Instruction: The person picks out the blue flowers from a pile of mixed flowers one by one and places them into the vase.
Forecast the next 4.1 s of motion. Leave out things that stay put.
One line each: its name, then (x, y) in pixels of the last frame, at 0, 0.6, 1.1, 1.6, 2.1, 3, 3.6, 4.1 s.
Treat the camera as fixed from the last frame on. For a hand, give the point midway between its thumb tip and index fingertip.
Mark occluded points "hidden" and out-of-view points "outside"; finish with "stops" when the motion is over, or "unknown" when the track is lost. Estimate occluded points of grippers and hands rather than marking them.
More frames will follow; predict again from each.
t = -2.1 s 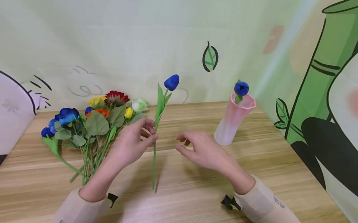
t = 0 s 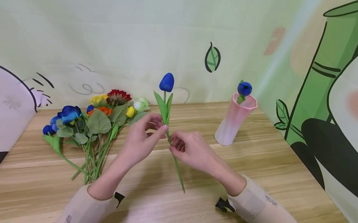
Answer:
blue tulip: (166, 120) (166, 124) (167, 125) (168, 125) (173, 123) (184, 118) (183, 122) (192, 112)
left hand: (166, 123) (165, 124) (165, 125) (163, 126) (157, 127) (150, 128) (150, 130) (151, 132)
right hand: (169, 144) (168, 138) (169, 136) (172, 133) (184, 125) (196, 116) (194, 118) (203, 108)

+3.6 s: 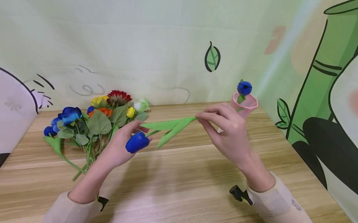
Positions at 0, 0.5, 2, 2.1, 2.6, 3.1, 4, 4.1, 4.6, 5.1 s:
blue tulip: (182, 123) (192, 112) (222, 95) (223, 92) (237, 86) (240, 88) (237, 89) (237, 90) (236, 91) (233, 91)
right hand: (194, 118) (203, 108) (224, 96) (225, 95) (229, 96) (230, 100) (231, 98) (231, 99) (231, 99) (229, 102)

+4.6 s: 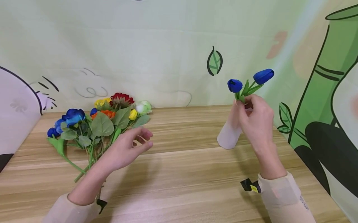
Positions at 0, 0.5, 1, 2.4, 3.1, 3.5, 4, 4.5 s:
left hand: (153, 138) (152, 138) (152, 138) (148, 138) (140, 140) (132, 138) (118, 135) (97, 136)
right hand: (233, 102) (231, 105) (232, 102) (204, 124) (198, 135) stops

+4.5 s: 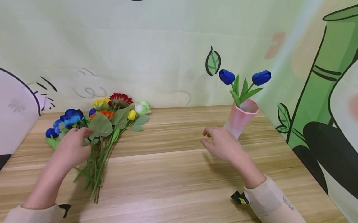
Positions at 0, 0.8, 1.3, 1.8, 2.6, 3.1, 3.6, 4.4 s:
blue rose with leafy stem: (77, 127) (77, 127) (77, 127) (80, 132) (81, 131) (84, 127) (84, 125) (87, 118)
left hand: (95, 136) (88, 138) (83, 137) (86, 143) (92, 150) (92, 146) (91, 142) (93, 134)

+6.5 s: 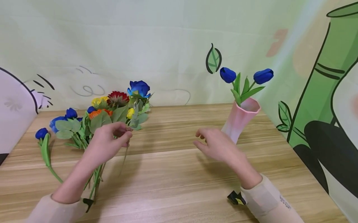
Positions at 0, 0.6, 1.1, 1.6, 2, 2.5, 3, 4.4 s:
blue rose with leafy stem: (135, 112) (146, 111) (155, 113) (160, 115) (163, 118) (165, 120) (165, 122) (180, 116)
left hand: (134, 132) (146, 132) (154, 133) (159, 135) (163, 137) (165, 139) (166, 138) (140, 154)
right hand: (191, 138) (185, 142) (178, 144) (171, 146) (165, 145) (163, 145) (164, 144) (183, 135)

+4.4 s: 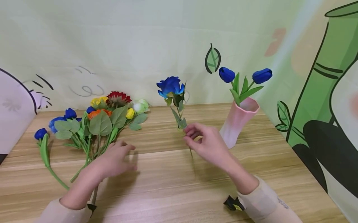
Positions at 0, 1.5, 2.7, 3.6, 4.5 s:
blue rose with leafy stem: (180, 116) (192, 108) (185, 112) (199, 93) (220, 79)
left hand: (139, 154) (138, 161) stops
right hand: (182, 135) (199, 122) (203, 113) (213, 102) (226, 95)

